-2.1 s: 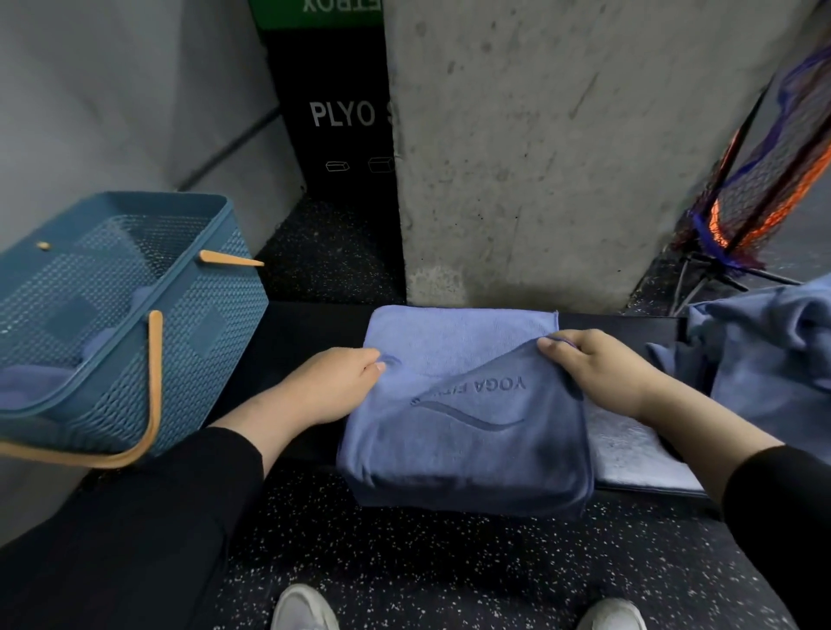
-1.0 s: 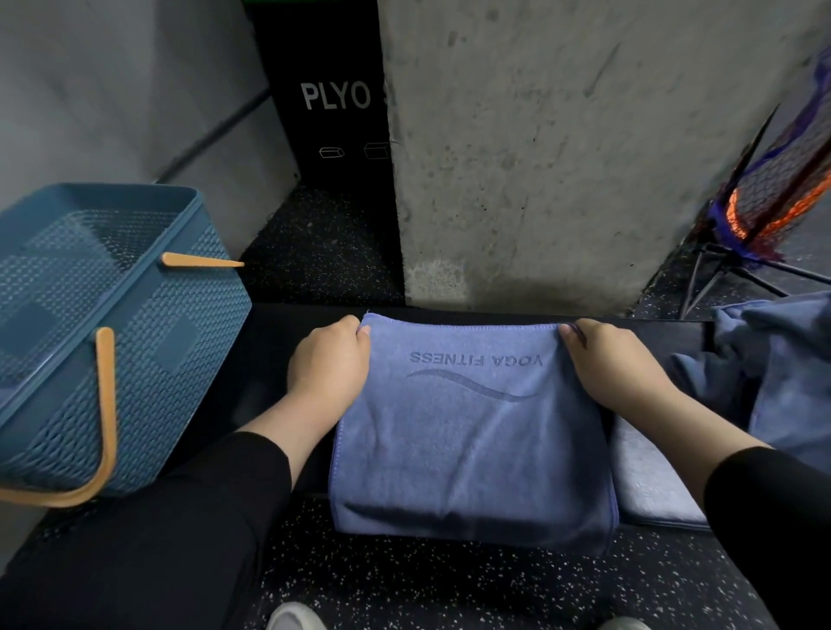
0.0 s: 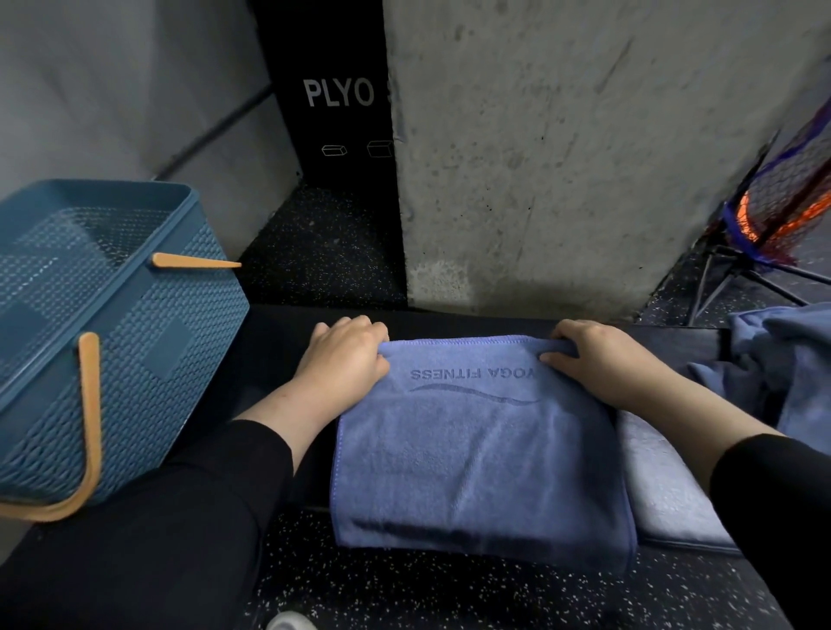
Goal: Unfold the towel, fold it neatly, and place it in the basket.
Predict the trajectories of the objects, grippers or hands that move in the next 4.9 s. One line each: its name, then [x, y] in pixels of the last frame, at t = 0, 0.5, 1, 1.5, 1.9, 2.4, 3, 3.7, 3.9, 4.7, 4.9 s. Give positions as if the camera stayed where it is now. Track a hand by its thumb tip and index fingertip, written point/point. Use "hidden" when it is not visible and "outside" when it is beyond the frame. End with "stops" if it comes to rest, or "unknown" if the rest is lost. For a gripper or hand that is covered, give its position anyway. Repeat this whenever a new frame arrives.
blue microfiber towel: [480, 448] [479, 437] [492, 440] [535, 464] [465, 375] [461, 418] [462, 406] [457, 396] [457, 403] [465, 423] [466, 435]
left hand: [377, 349]/[383, 350] [363, 352]/[368, 361] [262, 277]/[299, 286] [180, 267]/[218, 301] [292, 188]/[298, 200] [415, 439]/[417, 382] [408, 429]/[410, 388] [338, 478]/[352, 471] [334, 478]/[340, 491] [343, 356]/[349, 358] [337, 338]/[324, 307]
right hand: [543, 358]/[555, 351] [578, 338]/[601, 337] [733, 277]/[751, 319] outside [650, 172]/[668, 224] [509, 448]/[525, 389] [534, 458]/[538, 444] [590, 487]/[586, 480] [602, 480]/[610, 490] [593, 350]/[577, 346] [556, 349]/[569, 314]

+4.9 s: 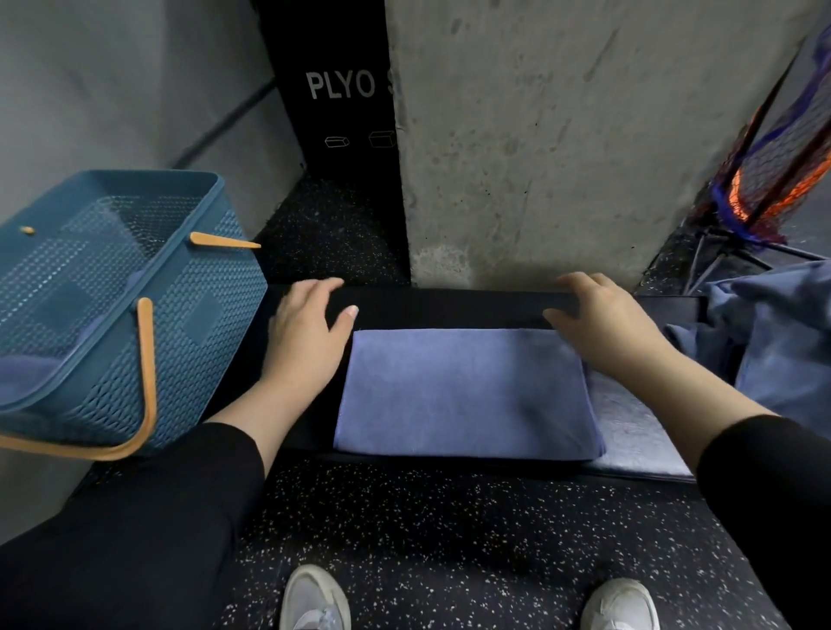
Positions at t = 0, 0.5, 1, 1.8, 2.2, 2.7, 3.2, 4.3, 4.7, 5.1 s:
blue microfiber towel: [467, 394] [464, 391] [455, 371] [453, 367] [464, 382] [460, 400] [462, 393] [465, 397] [461, 384] [460, 381]
left hand: [351, 308]/[339, 281] [426, 388]/[433, 346] [394, 373]/[397, 367] [388, 458]/[394, 419] [402, 415]/[393, 421] [403, 371]/[414, 360] [449, 396]/[451, 355] [413, 412]/[412, 400] [416, 370]/[408, 351] [448, 387]/[447, 347]
right hand: [546, 314]/[559, 284] [494, 392]/[488, 345] [463, 401]/[475, 398] [497, 458]/[482, 439] [523, 403]/[526, 420] [517, 359]/[513, 376] [469, 404]/[469, 359] [501, 438]/[506, 409] [504, 367]/[511, 350] [470, 389]/[472, 353]

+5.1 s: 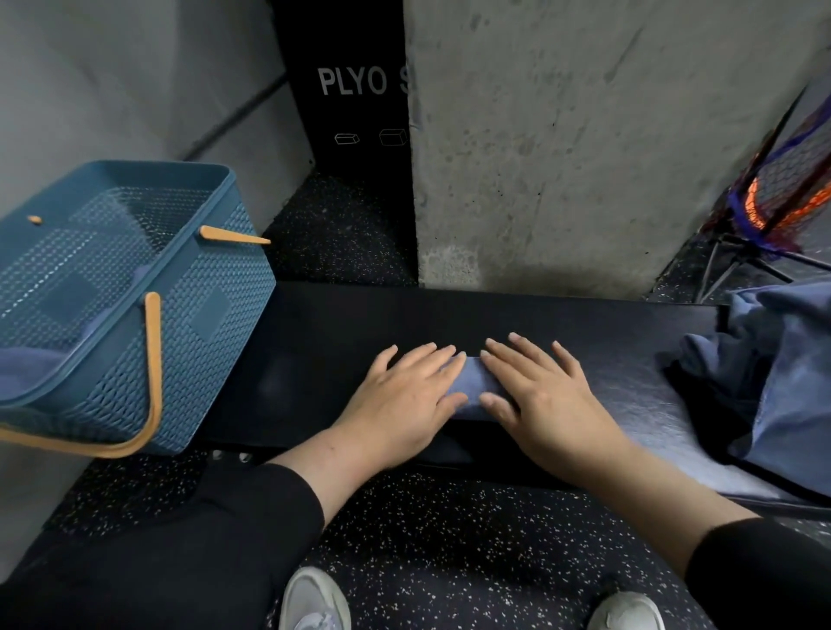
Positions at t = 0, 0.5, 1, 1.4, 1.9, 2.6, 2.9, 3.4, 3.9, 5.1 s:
blue microfiber towel: [473, 386] [469, 395] [468, 399] [453, 383] [397, 359] [173, 304] outside [117, 237] [126, 270] [130, 260]
left hand: [461, 392]/[459, 351] [447, 390]/[439, 340] [448, 402]/[437, 378] [427, 324]/[403, 278] [389, 300]/[400, 299] [106, 210]/[108, 188] outside outside outside outside
right hand: [484, 395]/[485, 358] [494, 405]/[495, 352] [487, 430]/[477, 379] [462, 371]/[448, 369] [384, 369]/[407, 301] [232, 280]/[238, 282] [7, 96]/[31, 114] [119, 220]/[146, 220] [117, 246]/[163, 244] [171, 274]/[182, 258]

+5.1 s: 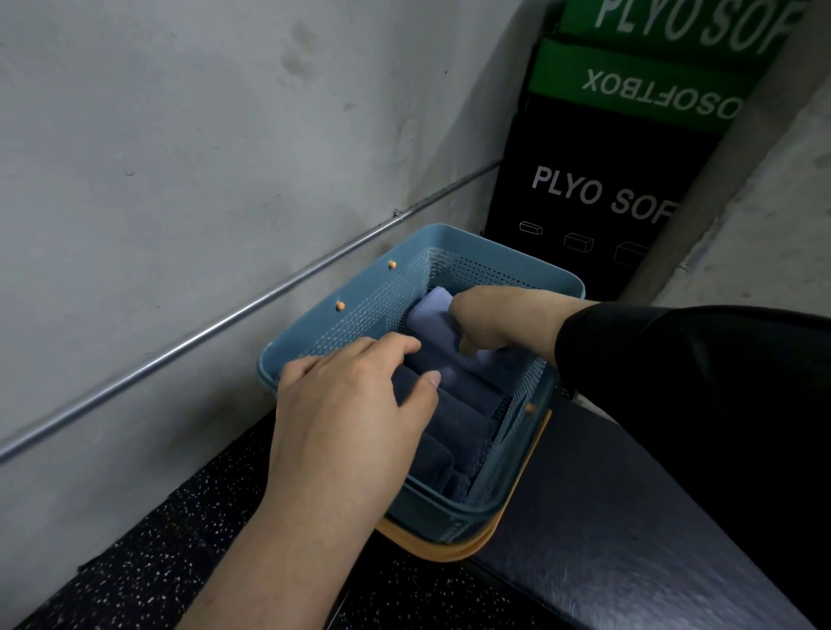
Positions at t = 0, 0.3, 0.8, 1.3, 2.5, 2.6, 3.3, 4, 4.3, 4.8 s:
blue microfiber towel: [445, 327] [472, 329] stops
blue microfiber towel: hidden hidden outside outside outside outside [675, 597] [738, 609] [742, 582] [786, 569]
left hand: [436, 363]/[420, 334] [451, 356]/[435, 335] outside/[829, 438] outside outside outside outside/[816, 586] outside outside [815, 580]/[807, 599]
right hand: [459, 348]/[468, 333] [469, 287]/[487, 287] outside outside unknown

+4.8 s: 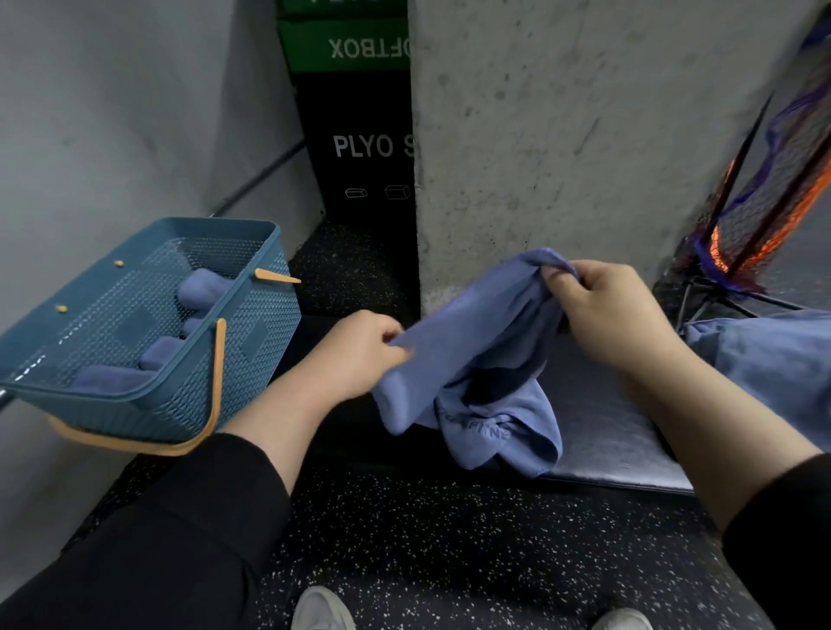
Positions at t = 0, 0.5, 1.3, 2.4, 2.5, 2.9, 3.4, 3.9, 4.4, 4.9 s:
blue microfiber towel: [483, 364] [472, 320] [465, 362] [474, 436] [482, 440] [482, 428] [484, 426] [477, 405] [483, 396] [479, 391]
left hand: [404, 351]/[381, 360] [286, 250]/[312, 261] [355, 198]/[347, 233] [427, 379]/[427, 364] [436, 404]/[437, 379] [410, 372]/[420, 348] [417, 390]/[421, 354] [424, 397]/[416, 389] [413, 480]/[412, 453] [425, 421]/[423, 424]
right hand: [549, 266]/[555, 302] [687, 243]/[636, 271] [630, 210]/[605, 240] [497, 371]/[507, 338] [504, 362]/[512, 331] [488, 377]/[490, 343] [490, 381]/[493, 342] [464, 449]/[474, 430] [495, 471]/[504, 465] [503, 423]/[504, 425]

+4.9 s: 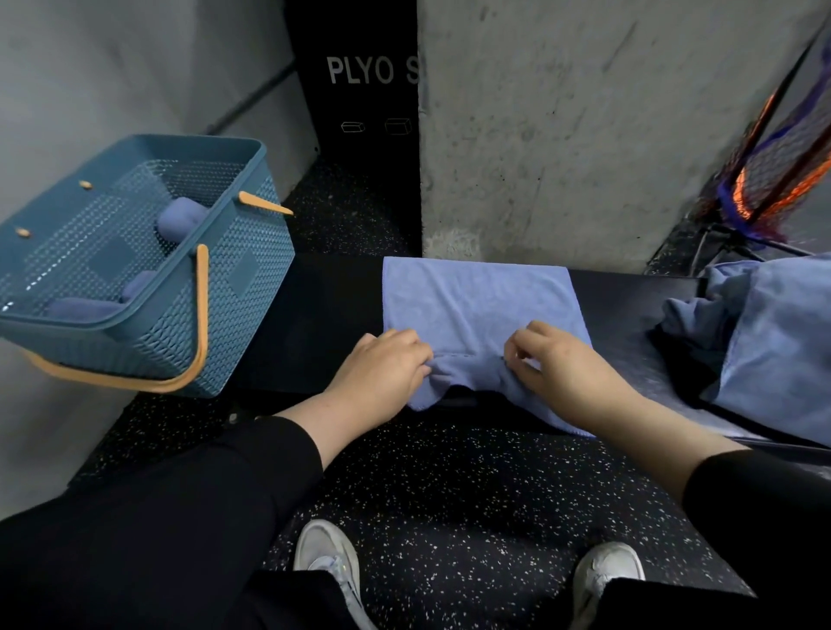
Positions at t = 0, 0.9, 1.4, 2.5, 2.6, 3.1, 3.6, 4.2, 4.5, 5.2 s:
blue microfiber towel: [483, 335] [479, 319] [480, 317] [466, 341] [466, 339] [477, 355] [497, 346] [480, 365] stops
left hand: [428, 362]/[425, 366] [467, 396]/[434, 374] [409, 347]/[408, 356] [368, 282]/[357, 301] [381, 276]/[371, 295] [398, 311]/[380, 328] [387, 263]/[387, 285] [403, 288]/[387, 306] [394, 305]/[378, 322] [376, 267]/[367, 289]
right hand: [511, 364]/[512, 366] [513, 344]/[515, 347] [530, 367]/[520, 345] [547, 282]/[552, 316] [543, 284]/[554, 314] [549, 319]/[569, 345] [586, 274]/[565, 303] [545, 308]/[561, 337] [561, 292]/[579, 322] [540, 261]/[549, 288]

